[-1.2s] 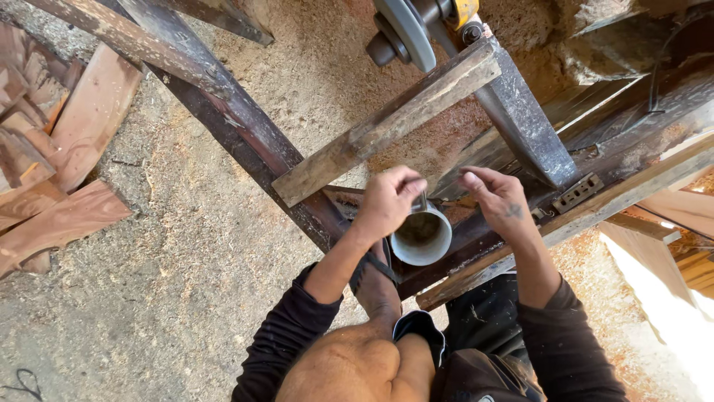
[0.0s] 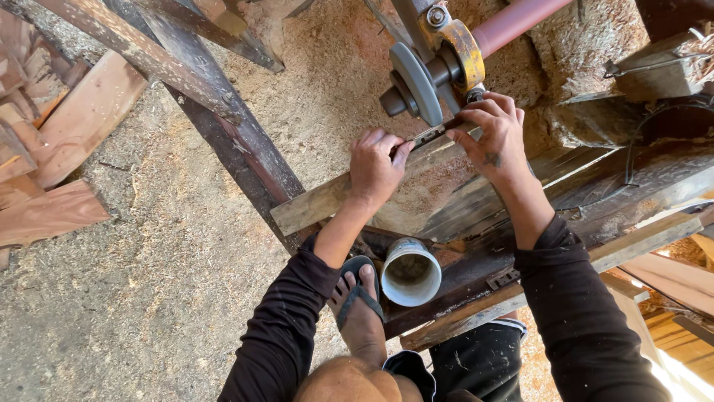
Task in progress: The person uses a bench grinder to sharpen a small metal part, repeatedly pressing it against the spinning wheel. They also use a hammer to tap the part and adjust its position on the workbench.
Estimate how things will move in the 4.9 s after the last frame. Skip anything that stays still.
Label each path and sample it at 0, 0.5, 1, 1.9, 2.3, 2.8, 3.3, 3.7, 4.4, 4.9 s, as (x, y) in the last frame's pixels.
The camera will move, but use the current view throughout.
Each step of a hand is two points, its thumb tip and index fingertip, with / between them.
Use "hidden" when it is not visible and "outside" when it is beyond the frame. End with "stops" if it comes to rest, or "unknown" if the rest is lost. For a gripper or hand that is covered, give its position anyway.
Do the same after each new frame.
small slotted metal blade: (430, 135) (435, 130) (441, 128) (438, 129) (433, 133) (426, 137) (429, 134) (436, 131) (448, 126) (435, 132)
left hand: (413, 145)/(403, 147) (431, 135)/(418, 135) (418, 141)/(407, 140) (434, 135)/(420, 135) (418, 142)/(409, 141) (414, 146)/(400, 144) (418, 143)/(407, 142) (429, 139)/(412, 135) (427, 145)/(411, 139) (428, 137)/(417, 136)
right hand: (448, 136)/(456, 116) (441, 128)/(454, 111) (453, 120)/(465, 105) (442, 127)/(456, 112) (444, 140)/(466, 99) (442, 141)/(461, 107) (439, 140)/(452, 111) (442, 125)/(454, 109) (456, 116)/(469, 97) (443, 130)/(456, 110)

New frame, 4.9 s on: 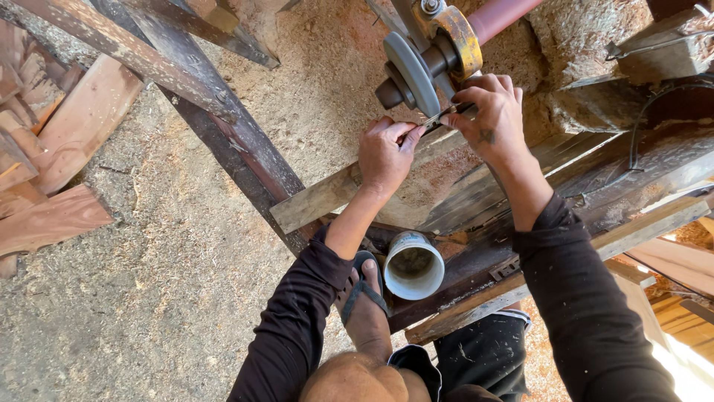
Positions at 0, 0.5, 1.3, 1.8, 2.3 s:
small slotted metal blade: (433, 122) (424, 128) (447, 221) (437, 238) hidden
left hand: (427, 127)/(416, 127) (409, 138)/(399, 138) (419, 232)/(424, 223) (432, 247)/(426, 237) (422, 274)/(423, 271)
right hand: (441, 120)/(454, 98) (475, 148)/(482, 138) (472, 225)/(482, 208) (457, 236)/(459, 220) (509, 234)/(511, 226)

